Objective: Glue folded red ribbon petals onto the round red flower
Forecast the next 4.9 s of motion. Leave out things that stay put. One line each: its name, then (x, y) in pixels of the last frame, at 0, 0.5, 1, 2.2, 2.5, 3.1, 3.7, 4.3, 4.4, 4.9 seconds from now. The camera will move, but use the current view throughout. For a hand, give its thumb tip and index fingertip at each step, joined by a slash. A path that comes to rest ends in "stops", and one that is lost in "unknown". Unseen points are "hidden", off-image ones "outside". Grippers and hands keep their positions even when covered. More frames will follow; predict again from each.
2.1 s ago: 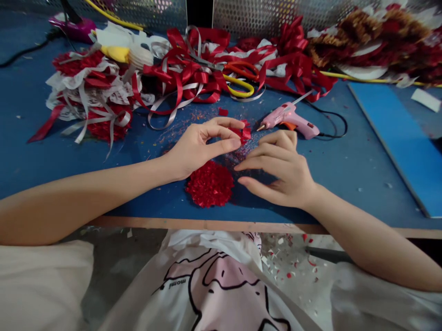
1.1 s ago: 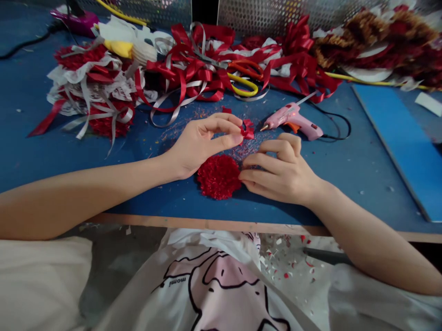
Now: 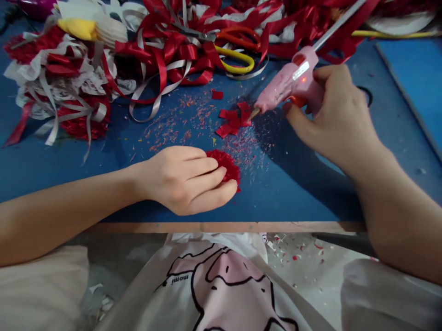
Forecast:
pink hot glue gun: (294, 81) (271, 105) (274, 113) (269, 109) (271, 102) (297, 94) stops
folded red ribbon petal: hidden (239, 196) (239, 197) (239, 199) (238, 198) (232, 150) (236, 150) (230, 162) (229, 162) hidden
left hand: (224, 190)/(231, 193) (224, 196)/(235, 206) (226, 199)/(233, 208) (223, 197)/(229, 198) (222, 198)/(233, 201) (226, 149)/(226, 153) (226, 153)/(232, 153) (213, 135)/(228, 128) stops
right hand: (288, 111)/(303, 83) (266, 128)/(270, 106) (273, 126)/(271, 101) (286, 120)/(272, 107) (275, 124)/(275, 109) (280, 112)/(296, 79) (240, 151)/(235, 152) (235, 160)/(231, 163) (236, 159)/(231, 163) (246, 161)/(228, 162)

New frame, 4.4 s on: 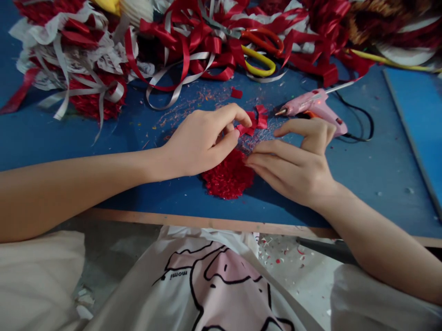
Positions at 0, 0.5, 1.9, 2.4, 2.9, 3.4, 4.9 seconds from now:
round red ribbon flower: (228, 174) (228, 174) (240, 148) (261, 134) (258, 128) (256, 130) (202, 141)
left hand: (234, 133)/(247, 127) (231, 134)/(248, 128) (235, 150)/(255, 117) (249, 136)/(251, 107) (239, 126)/(244, 102) (240, 131)/(245, 102) (211, 120)/(234, 108)
right hand: (252, 159)/(247, 163) (262, 162)/(247, 160) (284, 138)/(291, 138) (273, 143)/(263, 144) (292, 134)/(278, 160) (277, 136)/(269, 147) (286, 129)/(268, 112)

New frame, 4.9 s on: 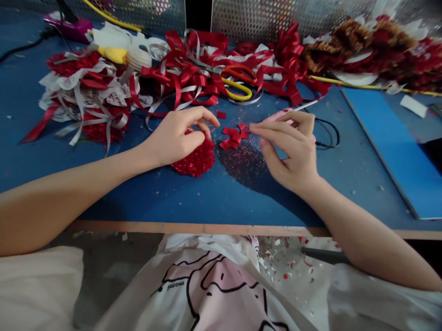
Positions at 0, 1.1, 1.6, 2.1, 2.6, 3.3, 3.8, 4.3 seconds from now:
folded red ribbon petal: (243, 128) (242, 128) (249, 129) (240, 168) (249, 178) stops
left hand: (200, 139)/(218, 128) (216, 136)/(226, 120) (229, 154)/(249, 120) (211, 105)/(225, 106) (180, 71)/(179, 81) (174, 96)/(175, 105) (206, 108)/(193, 102) (193, 111)/(203, 87)
right hand: (261, 143)/(245, 130) (255, 145)/(240, 136) (269, 152)/(250, 134) (255, 170)/(242, 173) (255, 167)/(250, 174) (254, 164)/(246, 171) (252, 161)/(245, 164) (246, 158)/(253, 158)

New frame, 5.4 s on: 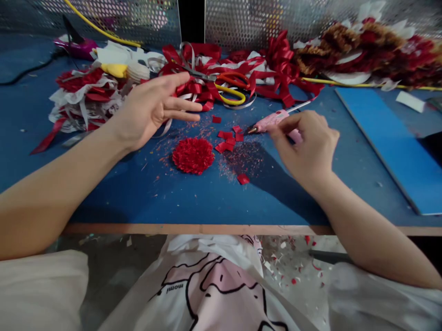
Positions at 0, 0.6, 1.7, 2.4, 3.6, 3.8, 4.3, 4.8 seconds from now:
pink hot glue gun: (278, 120) (278, 117) (263, 136) (282, 132) (272, 121) stops
left hand: (170, 79)/(196, 72) (232, 198)/(235, 181) (235, 203)/(240, 182) (234, 203)/(240, 180) (232, 168)/(224, 148) (234, 173)/(229, 146) (233, 178)/(250, 146) (231, 172)/(241, 144)
right hand: (273, 125)/(276, 134) (279, 137)/(288, 121) (269, 145)/(284, 144) (277, 132)/(273, 116) (234, 172)/(234, 145) (233, 175)/(221, 165) (249, 157)/(249, 157) (259, 141)/(255, 140)

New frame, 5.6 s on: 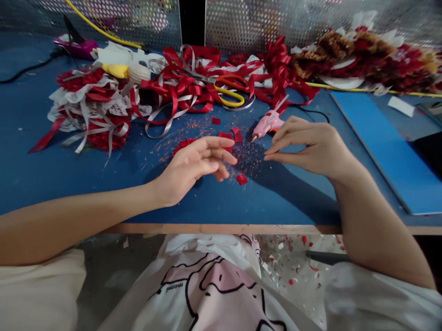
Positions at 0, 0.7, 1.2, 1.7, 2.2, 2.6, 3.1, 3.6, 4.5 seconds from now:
left hand: (221, 164)/(233, 145) (221, 171)/(230, 167) (227, 180)/(234, 183) (228, 190)/(228, 192) (227, 193)/(232, 186) (228, 195)/(235, 186) (227, 196)/(232, 188) (227, 196)/(231, 188) (230, 198)/(230, 190)
right hand: (265, 160)/(265, 158) (272, 164)/(272, 165) (286, 129)/(285, 133) (312, 109)/(308, 100) (305, 112)/(309, 110) (314, 107)/(308, 94) (341, 76)/(306, 115) (328, 99)/(318, 104) (259, 178)/(250, 185)

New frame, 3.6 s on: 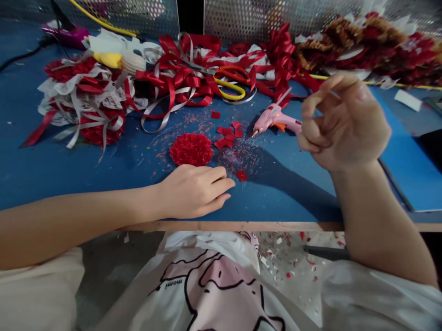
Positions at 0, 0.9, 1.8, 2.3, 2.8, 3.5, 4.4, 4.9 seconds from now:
folded red ribbon petal: (242, 176) (242, 176) (242, 176) (241, 175) (241, 174) (241, 173) (240, 186) (239, 184)
left hand: (226, 193)/(231, 184) (229, 195)/(229, 187) (230, 198)/(235, 185) (230, 196)/(233, 185) (229, 197)/(231, 186) (231, 197)/(236, 195) (237, 183)/(236, 186) (235, 180)/(235, 184)
right hand: (337, 88)/(325, 95) (259, 174)/(250, 181) (257, 177)/(251, 180) (252, 176)/(252, 178) unknown

